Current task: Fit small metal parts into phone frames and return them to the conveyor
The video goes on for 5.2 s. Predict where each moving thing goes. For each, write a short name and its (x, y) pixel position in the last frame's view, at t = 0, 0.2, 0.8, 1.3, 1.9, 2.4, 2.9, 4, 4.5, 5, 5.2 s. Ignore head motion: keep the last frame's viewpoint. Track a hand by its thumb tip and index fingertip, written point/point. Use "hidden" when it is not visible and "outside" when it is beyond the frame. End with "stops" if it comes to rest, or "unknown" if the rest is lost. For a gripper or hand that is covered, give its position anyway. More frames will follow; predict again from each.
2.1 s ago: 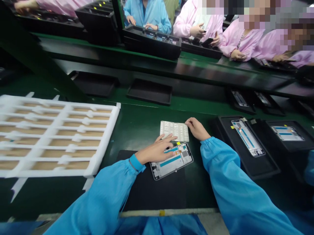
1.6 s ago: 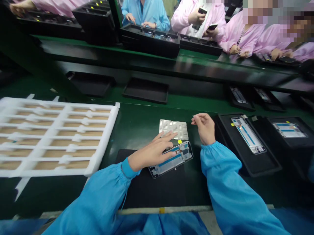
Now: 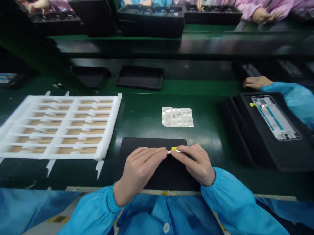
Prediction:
phone frame with blue strips: (163, 152) (158, 153) (168, 139) (168, 139) (156, 148) (156, 150) (156, 153) (2, 157) (4, 157) stops
phone frame with blue strips: (275, 117) (275, 117) (275, 117) (275, 117) (275, 117) (275, 117) (275, 117) hidden (273, 118) (259, 124) (188, 141)
left hand: (161, 156)/(169, 153) (158, 156)/(169, 152) (173, 130)/(175, 130) (173, 130)/(175, 130) (156, 151)/(158, 147) (154, 155)/(157, 152) (152, 156)/(157, 153) outside unknown
right hand: (182, 156)/(170, 154) (187, 140)/(183, 134) (184, 112)/(184, 115) (194, 98)/(193, 103) (167, 148)/(163, 146) (159, 151)/(159, 152) (167, 159)/(156, 155) unknown

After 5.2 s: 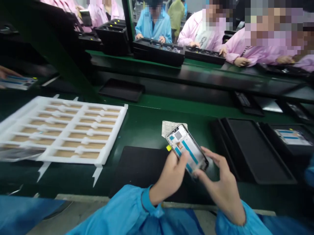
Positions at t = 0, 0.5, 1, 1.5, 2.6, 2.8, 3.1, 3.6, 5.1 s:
phone frame with blue strips: (187, 151) (172, 152) (164, 152) (175, 153) (172, 146) (166, 152) (168, 155) (171, 154) (166, 148)
black plastic tray: (258, 150) (228, 116) (162, 96) stops
left hand: (189, 153)/(189, 145) (177, 147)/(177, 145) (170, 147)/(170, 147) (181, 150)/(179, 149) (173, 148)/(171, 148) (166, 154)/(164, 156) (172, 160)/(174, 158) (175, 157)/(175, 157) (173, 141)/(174, 142)
right hand: (203, 164)/(212, 151) (215, 125)/(217, 123) (176, 113)/(174, 114) (185, 125)/(184, 128) (190, 133)/(191, 133) (183, 153)/(184, 151) (178, 157)/(180, 158) (184, 157)/(182, 160) (188, 117)/(187, 120)

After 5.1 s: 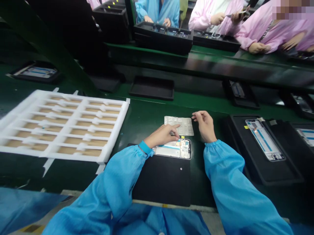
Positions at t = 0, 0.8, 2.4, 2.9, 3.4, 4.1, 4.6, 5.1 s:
phone frame with blue strips: (171, 148) (165, 157) outside (3, 151) (18, 143) stops
phone frame with blue strips: (264, 139) (264, 139) hidden hidden (232, 142) (181, 150) (179, 154) (180, 155)
black plastic tray: (266, 149) (266, 149) (266, 149) (266, 149) (266, 149) (267, 127) (169, 83) (169, 83)
left hand: (177, 139)/(179, 140) (165, 160)/(169, 158) outside outside (106, 159)/(106, 136) (184, 142)/(184, 143) (180, 143)/(182, 139) (181, 143)/(181, 142)
right hand: (195, 113)/(193, 116) (173, 158)/(171, 159) unknown

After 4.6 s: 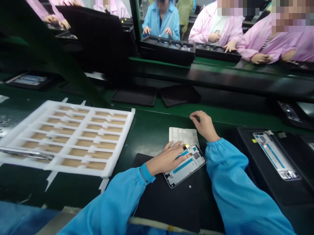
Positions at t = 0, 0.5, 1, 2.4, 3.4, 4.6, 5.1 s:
phone frame with blue strips: (184, 166) (184, 166) (185, 170) (179, 172) (171, 158) (166, 182) (165, 183)
left hand: (188, 157)/(189, 152) (188, 157)/(188, 155) (190, 162)/(186, 162) (180, 171)/(181, 170) (178, 149)/(180, 149) (167, 183)/(171, 180) (166, 186)/(170, 184)
right hand: (192, 119)/(189, 119) (195, 132)/(194, 135) (207, 122)/(205, 125) (194, 172)/(186, 172) (186, 128)/(185, 131) (177, 181)/(176, 180) (175, 187)/(169, 178)

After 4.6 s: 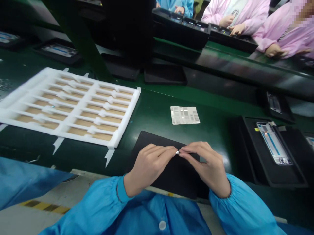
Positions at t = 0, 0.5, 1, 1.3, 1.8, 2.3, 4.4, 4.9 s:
phone frame with blue strips: (172, 151) (166, 153) (170, 155) (171, 155) (171, 155) (169, 156) (81, 144) (27, 121)
left hand: (172, 154)/(176, 152) (171, 156)/(175, 154) (171, 157)/(176, 156) (171, 157)/(175, 156) (171, 157)/(176, 156) (170, 158)/(176, 157) (59, 142)/(72, 138) outside/(7, 119)
right hand: (182, 152)/(182, 151) (179, 158)/(176, 149) (186, 161)/(176, 160) (182, 155)/(179, 157) (186, 157)/(180, 157) (182, 159)/(177, 154) unknown

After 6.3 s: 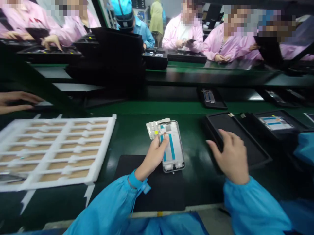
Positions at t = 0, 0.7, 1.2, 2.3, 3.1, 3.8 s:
phone frame with blue strips: (171, 146) (160, 158) (160, 158) (158, 157) (161, 157) (159, 150)
black plastic tray: (237, 139) (154, 95) (146, 96) stops
left hand: (170, 135)/(171, 133) (166, 149)/(164, 150) (166, 148)/(163, 151) (165, 157)/(167, 154) (166, 156)/(166, 155) (163, 140)/(165, 141)
right hand: (210, 143)/(219, 133) (163, 104)/(161, 102) (170, 124)/(169, 127) (172, 154)/(173, 152) (177, 156)/(169, 155) (168, 120)/(167, 121)

